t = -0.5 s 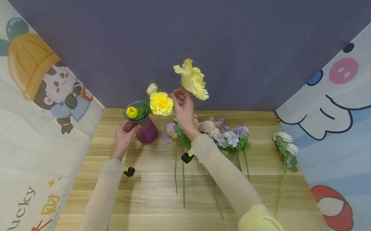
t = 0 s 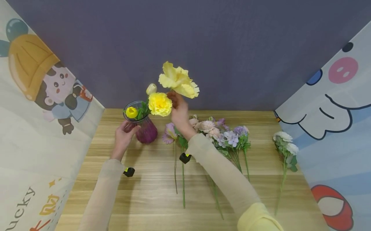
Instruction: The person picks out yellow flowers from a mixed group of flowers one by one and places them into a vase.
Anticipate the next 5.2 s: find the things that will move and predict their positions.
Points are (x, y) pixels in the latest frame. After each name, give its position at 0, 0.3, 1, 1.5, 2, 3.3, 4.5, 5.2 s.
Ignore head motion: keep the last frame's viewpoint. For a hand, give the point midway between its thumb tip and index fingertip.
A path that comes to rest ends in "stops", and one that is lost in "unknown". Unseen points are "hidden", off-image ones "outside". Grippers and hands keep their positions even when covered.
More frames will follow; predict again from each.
pale yellow ruffled flower: (179, 80) (179, 79) (175, 83) (167, 88) (166, 91) (165, 100) (160, 99) (153, 96)
right hand: (168, 96) (168, 95) (165, 98) (159, 107) (157, 110) (158, 114) (169, 109) (161, 114)

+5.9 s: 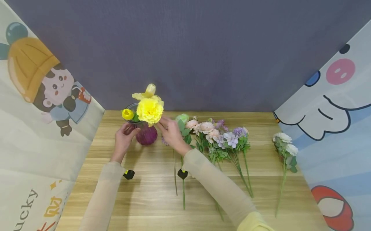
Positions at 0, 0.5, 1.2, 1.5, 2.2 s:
pale yellow ruffled flower: (150, 98) (158, 100) (153, 99) (153, 100) (158, 101)
right hand: (155, 120) (163, 112) (153, 113) (152, 115) (159, 117)

